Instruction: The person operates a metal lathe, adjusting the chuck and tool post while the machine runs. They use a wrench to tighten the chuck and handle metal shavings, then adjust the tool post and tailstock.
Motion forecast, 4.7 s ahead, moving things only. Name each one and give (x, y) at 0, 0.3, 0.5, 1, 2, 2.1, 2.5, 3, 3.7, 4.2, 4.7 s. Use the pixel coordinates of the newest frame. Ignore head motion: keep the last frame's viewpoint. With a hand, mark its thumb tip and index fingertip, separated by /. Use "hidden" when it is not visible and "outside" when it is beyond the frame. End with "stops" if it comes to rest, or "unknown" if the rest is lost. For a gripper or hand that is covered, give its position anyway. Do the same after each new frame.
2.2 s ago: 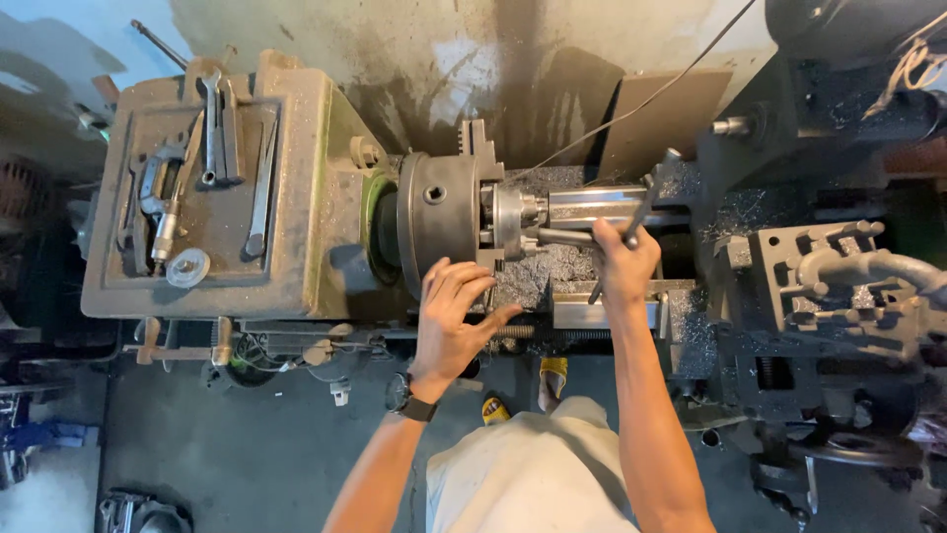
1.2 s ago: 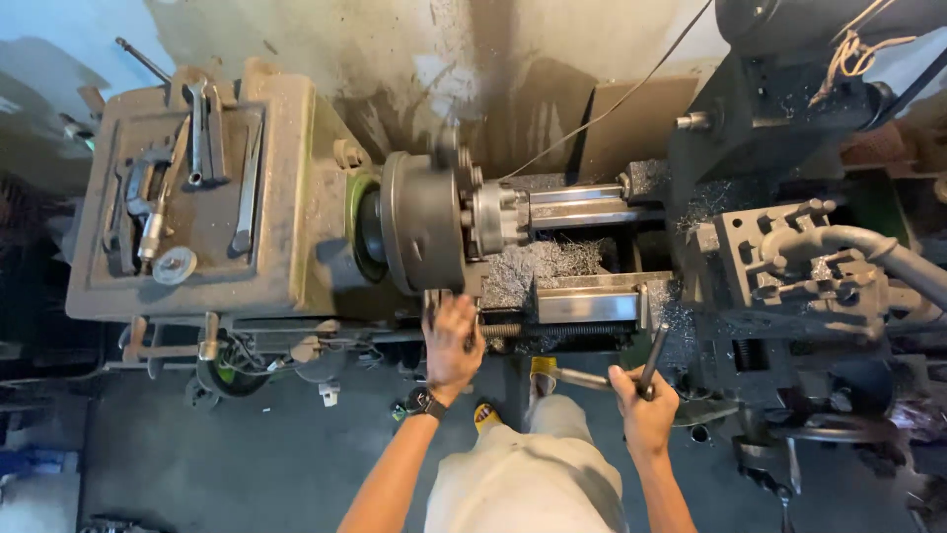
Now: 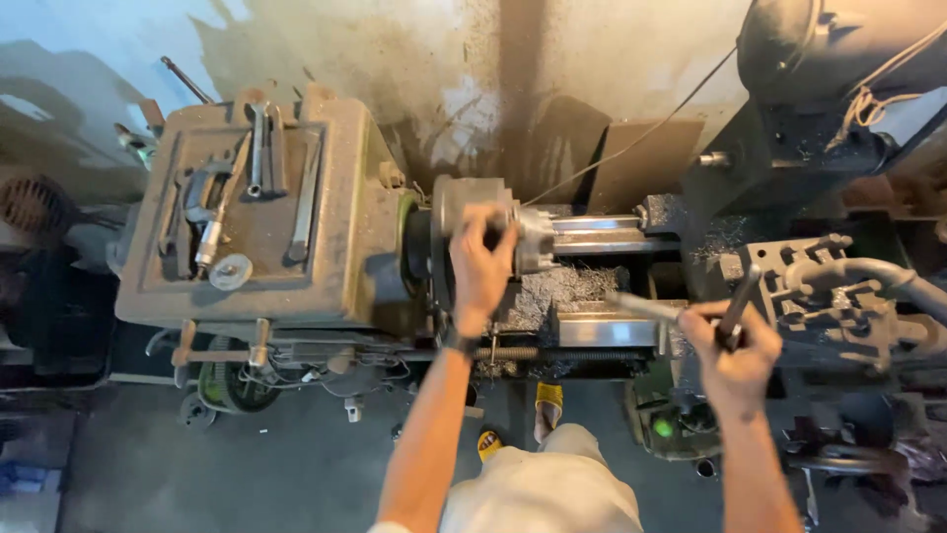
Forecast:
T-handle chuck key: (707, 323) (565, 210) (486, 181) (476, 129) (501, 179) (494, 178) (708, 142) (696, 397) (596, 173) (479, 118) (486, 151)
round lathe chuck with clamped metal workpiece: (476, 240) (471, 225) (456, 225) (524, 243) (524, 243) (524, 243) (501, 209) (488, 198) (501, 197) (489, 201) (540, 216)
left hand: (518, 224)/(504, 213) (515, 282)/(507, 262) (506, 279)/(495, 259) (468, 189)/(451, 161) (474, 190)/(456, 192) (463, 207)/(458, 182) (528, 137)/(493, 115) (524, 110)/(511, 108) (543, 261)/(540, 236) (542, 266)/(532, 238) (486, 198)/(475, 198)
right hand: (683, 318)/(689, 315) (557, 227)/(544, 200) (491, 190)/(479, 173) (487, 146)/(461, 123) (528, 188)/(548, 139) (520, 186)/(506, 150) (667, 143)/(678, 140) (680, 390)/(680, 389) (588, 183)/(578, 155) (495, 126)/(485, 129) (506, 153)/(465, 132)

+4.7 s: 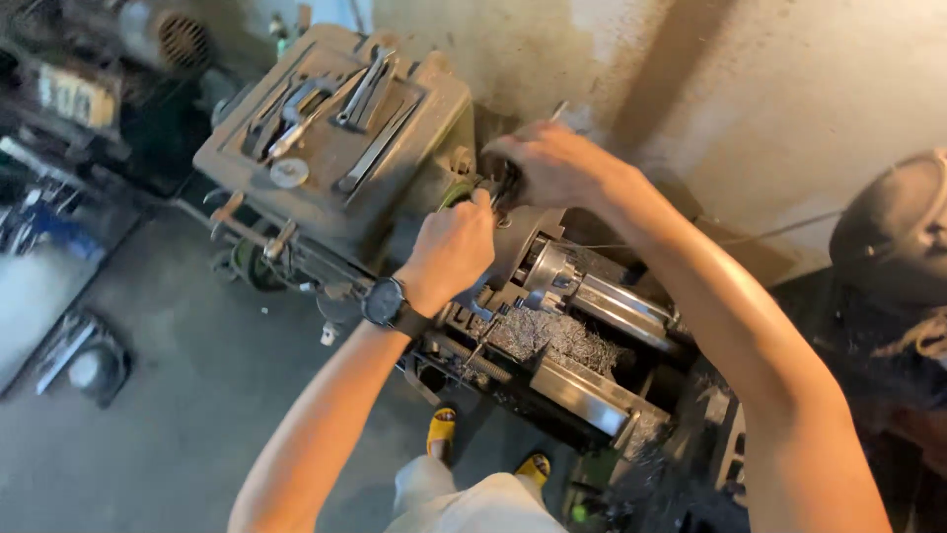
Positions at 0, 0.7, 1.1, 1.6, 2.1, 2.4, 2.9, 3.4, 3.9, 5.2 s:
T-handle chuck key: (507, 181) (494, 190) (596, 116) (617, 459) (596, 503) (658, 408) (539, 206) (535, 195) (558, 187) (597, 437)
round lathe chuck with clamped metal workpiece: (512, 252) (512, 252) (512, 252) (522, 241) (521, 225) (505, 226) (502, 245) (510, 254) stops
left hand: (485, 220)/(476, 216) (457, 224)/(453, 212) (493, 275)/(503, 274) (600, 173)/(576, 168) (586, 172)/(581, 160) (533, 281)/(538, 264) (517, 314)/(522, 299) (481, 209)/(512, 163) (522, 163)/(516, 157) (507, 202)/(517, 212)
right hand: (527, 190)/(500, 157) (517, 191)/(520, 149) (589, 141)/(590, 125) (612, 458)/(615, 464) (585, 505)/(591, 502) (640, 405)/(642, 401) (526, 213)/(545, 209) (523, 213)/(548, 183) (580, 206)/(628, 208) (584, 436)/(583, 434)

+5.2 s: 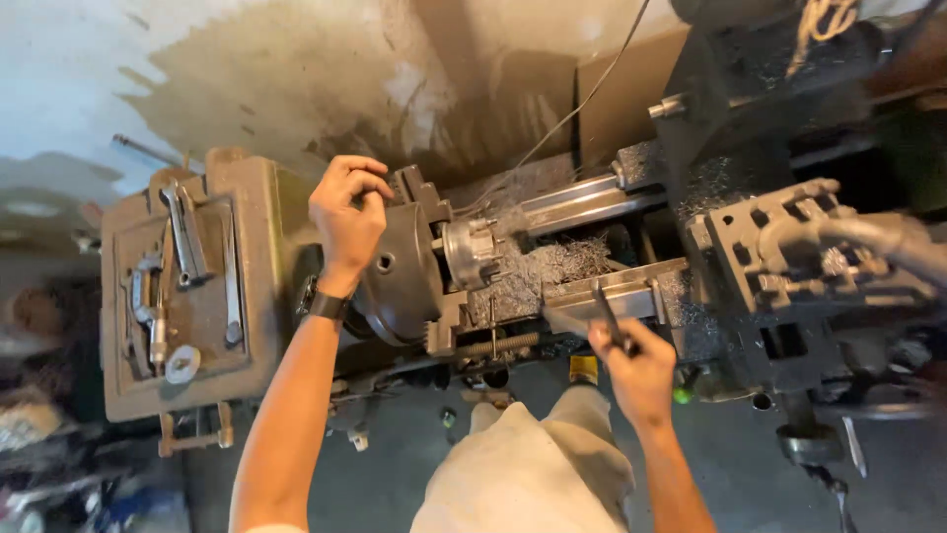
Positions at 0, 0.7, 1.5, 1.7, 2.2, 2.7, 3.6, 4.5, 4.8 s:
T-handle chuck key: (610, 329) (620, 371) (594, 364) (598, 379) (612, 385) (614, 355) (636, 375) (426, 230) (386, 208)
round lathe chuck with clamped metal workpiece: (402, 269) (416, 304) (383, 327) (380, 324) (387, 279) (386, 306) (432, 253) (424, 218) (407, 230)
left hand: (368, 192)/(381, 195) (444, 315)/(452, 306) (403, 234)/(376, 226) (392, 219)/(383, 225) (414, 307)/(407, 308) (432, 432)/(434, 428) (445, 162)/(429, 160) (473, 304)/(468, 282) (461, 315)/(456, 290)
right hand: (598, 335)/(597, 334) (613, 379)/(611, 371) (591, 372)/(590, 369) (597, 383)/(596, 383) (610, 395)/(607, 393) (605, 364)/(603, 362) (633, 386)/(631, 384) (433, 249)/(417, 224) (392, 222)/(385, 216)

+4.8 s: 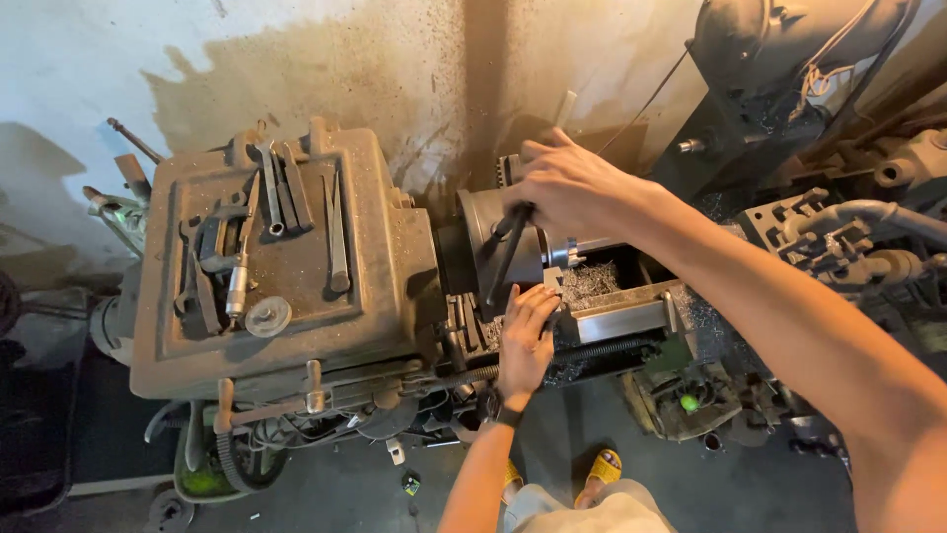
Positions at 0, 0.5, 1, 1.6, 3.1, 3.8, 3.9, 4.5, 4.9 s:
T-handle chuck key: (524, 210) (514, 211) (491, 230) (540, 182) (478, 172) (519, 174) (513, 170) (526, 185) (524, 170)
round lathe chuck with clamped metal workpiece: (503, 246) (559, 266) (559, 266) (559, 266) (514, 245) (543, 250) (542, 247) (527, 243) (527, 243)
left hand: (553, 329)/(560, 300) (504, 292)/(490, 267) (484, 286)/(486, 282) (567, 190)/(550, 196) (505, 175)/(481, 174) (553, 169)/(533, 184) (543, 176)/(528, 196) (544, 258)/(528, 252) (530, 255)/(517, 233)
right hand: (527, 223)/(520, 217) (532, 224)/(502, 169) unknown

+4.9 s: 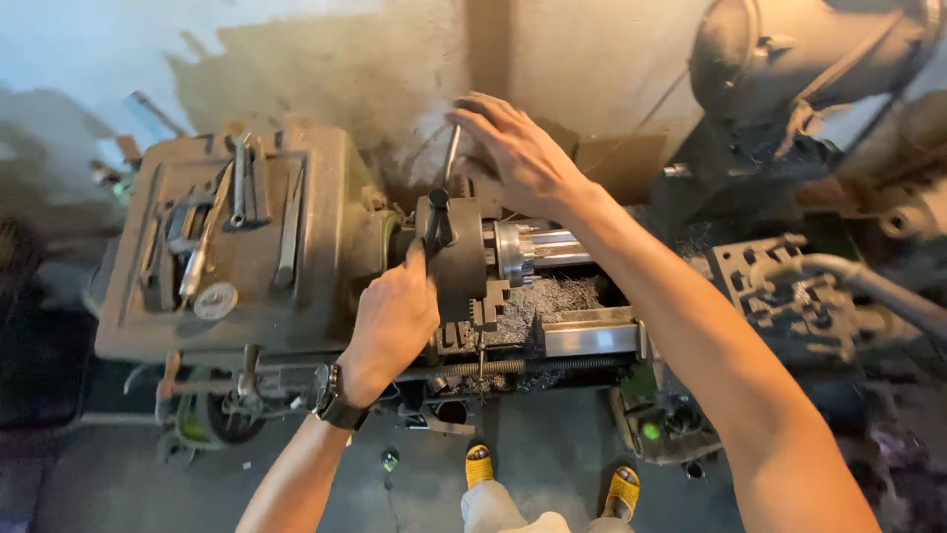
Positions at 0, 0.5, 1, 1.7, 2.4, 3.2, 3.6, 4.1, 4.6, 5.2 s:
T-handle chuck key: (440, 201) (424, 196) (425, 202) (428, 218) (482, 394) (538, 407) (555, 411) stops
left hand: (429, 288)/(423, 263) (385, 254)/(380, 269) (390, 259)/(384, 261) (377, 241)/(357, 256) (496, 413)/(482, 381) (497, 399)/(485, 409) (547, 499)/(541, 479) (628, 490)/(619, 465) (627, 479)/(615, 455) (607, 474)/(597, 454)
right hand: (461, 166)/(458, 116) (442, 203)/(432, 142) (446, 205)/(448, 161) (441, 227)/(458, 169) (694, 379)/(696, 366) outside/(677, 529) outside (854, 486)/(856, 479) (846, 444)/(841, 455) (758, 463)/(757, 451)

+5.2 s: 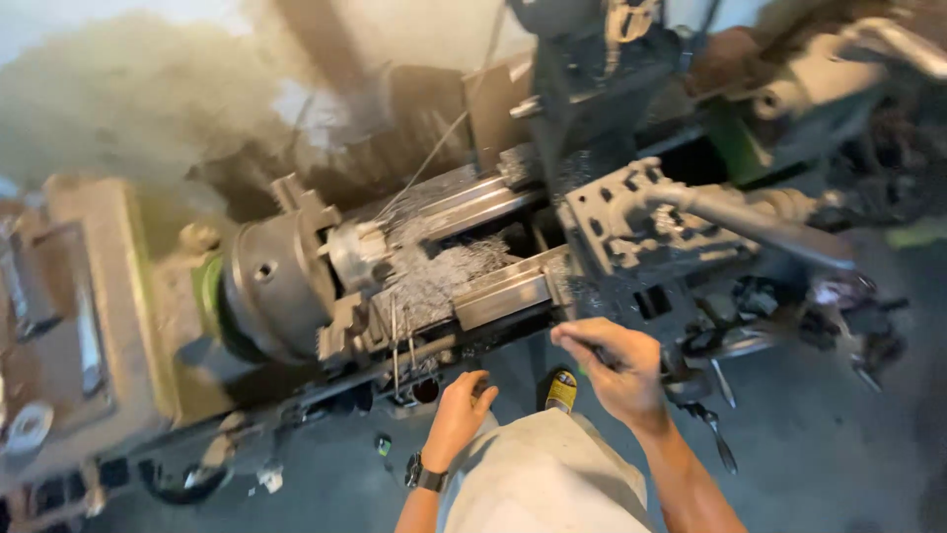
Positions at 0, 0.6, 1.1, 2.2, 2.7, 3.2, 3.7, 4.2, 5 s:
square tool post with bolts: (624, 219) (624, 219) (624, 219) (610, 217) (601, 200) (599, 185) (592, 181) stops
long metal tool post locking lever: (755, 225) (728, 252) (707, 211) (713, 136) stops
left hand: (495, 392)/(487, 375) (509, 393)/(504, 373) (569, 294)/(528, 234) (323, 354)/(306, 328) (561, 319)/(555, 298) (563, 318)/(552, 294) (576, 280)/(549, 237) (587, 282)/(565, 241) (551, 278)/(527, 245)
right hand: (570, 342)/(568, 330) (830, 249)/(829, 229) (820, 206)/(816, 190) (646, 157)/(636, 146) (637, 176)/(636, 169) (575, 264)/(598, 226) (694, 246)/(693, 235) (739, 221)/(741, 212) (805, 158)/(798, 141)

